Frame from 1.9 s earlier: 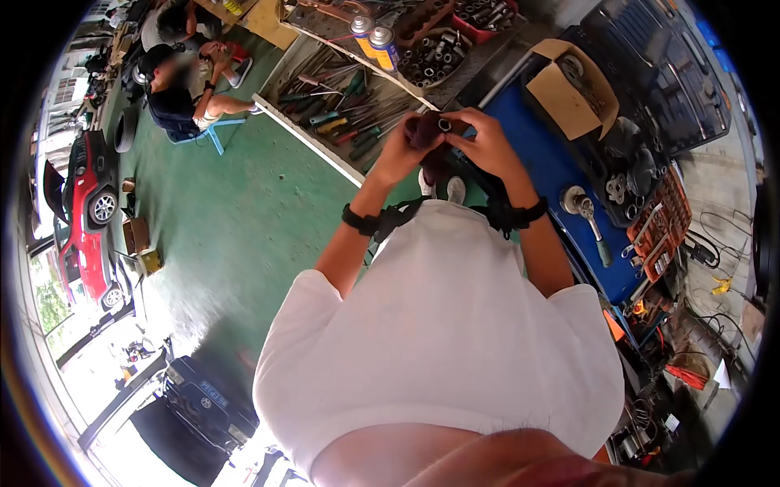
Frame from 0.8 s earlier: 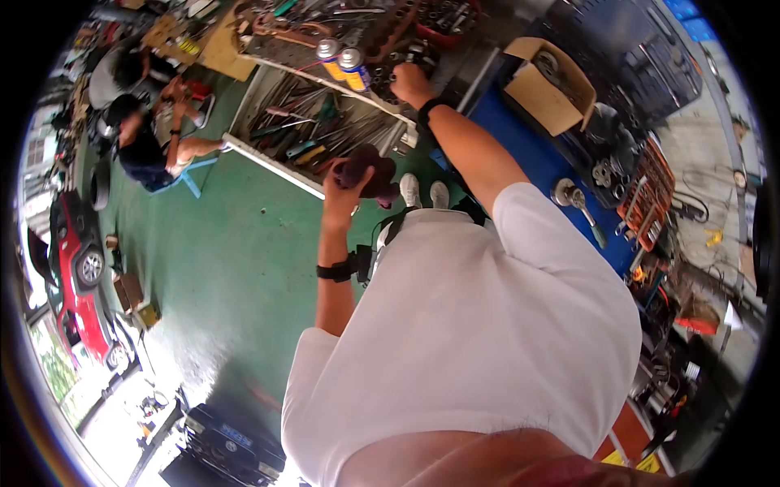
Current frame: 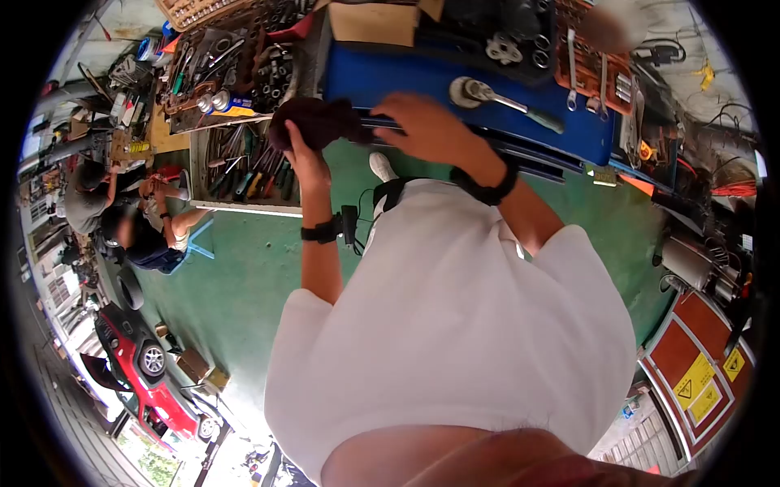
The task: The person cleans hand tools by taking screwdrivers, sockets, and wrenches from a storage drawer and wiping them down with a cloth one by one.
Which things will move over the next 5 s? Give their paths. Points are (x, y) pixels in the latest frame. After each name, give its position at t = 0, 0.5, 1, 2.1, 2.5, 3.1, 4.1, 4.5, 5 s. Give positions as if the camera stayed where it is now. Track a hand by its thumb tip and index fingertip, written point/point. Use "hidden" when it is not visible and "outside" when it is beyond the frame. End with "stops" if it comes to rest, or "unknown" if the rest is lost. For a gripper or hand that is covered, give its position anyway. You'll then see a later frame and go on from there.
maroon cleaning cloth: (317, 123) (540, 138) (457, 129) (528, 130) (573, 126) (591, 173) (583, 205) (581, 215) (564, 272)
long offset ring wrench: (603, 84) (603, 84) (603, 84) (605, 69) (625, 107) (621, 176) hidden hidden (595, 264)
left hand: (285, 124)/(285, 118) (539, 142)/(524, 120) (446, 124)/(444, 109) (529, 137)/(521, 112) (572, 134)/(564, 106) (590, 167)/(577, 147) (613, 217)/(610, 197) (575, 211)/(577, 199) (559, 275)/(569, 266)
right hand: (380, 136)/(377, 114) (538, 172)/(551, 124) (534, 128)/(539, 108) (597, 89)/(606, 83) (626, 145)/(621, 144) (626, 197)/(630, 191) (617, 244)/(623, 231) (589, 214)/(586, 196) (604, 264)/(614, 250)

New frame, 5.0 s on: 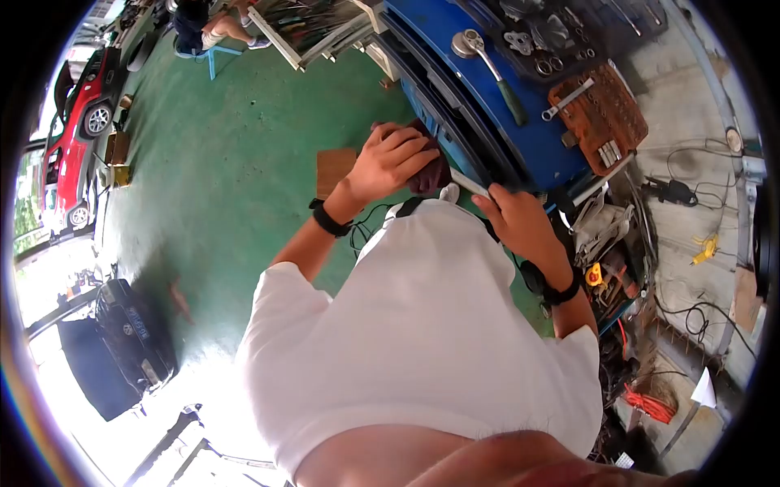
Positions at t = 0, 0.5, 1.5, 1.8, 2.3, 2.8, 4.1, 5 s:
maroon cleaning cloth: (425, 167) (314, 149) (341, 219) (276, 239) (420, 206) (463, 185) (475, 139) (499, 206)
long offset ring wrench: (464, 181) (584, 211) (433, 242) (492, 213) (413, 167) (491, 175) (509, 141) (495, 182)
left hand: (418, 171)/(434, 156) (323, 145)/(321, 137) (363, 242)/(359, 201) (310, 244)/(289, 203) (425, 213)/(434, 153) (469, 199)/(467, 159) (492, 150)/(484, 82) (452, 176)/(452, 154)
right hand: (476, 202)/(499, 210) (581, 248)/(576, 258) (473, 257)/(487, 273) (522, 239)/(528, 256) (453, 202)/(457, 201) (465, 206)/(474, 147) (494, 179)/(506, 143) (528, 219)/(536, 205)

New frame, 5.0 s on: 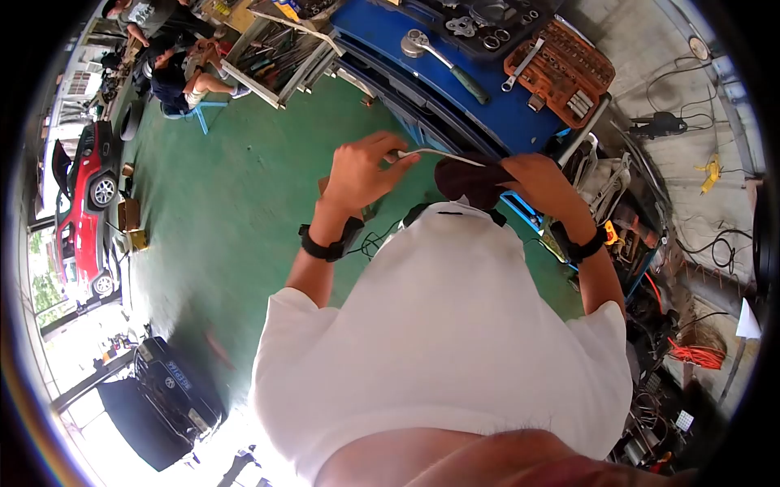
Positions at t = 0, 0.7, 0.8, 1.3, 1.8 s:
maroon cleaning cloth: (470, 180) (462, 223) (461, 241) (458, 239) (483, 152)
long offset ring wrench: (451, 156) (431, 206) (429, 224) (426, 222) (512, 185)
left hand: (412, 162)/(406, 143) (404, 207)/(391, 202) (406, 224)/(391, 216) (394, 224)/(369, 223) (468, 196)/(458, 212)
right hand: (502, 185)/(505, 169) (485, 226)/(498, 215) (486, 240)/(497, 233) (479, 234)/(509, 232) (526, 164)/(526, 146)

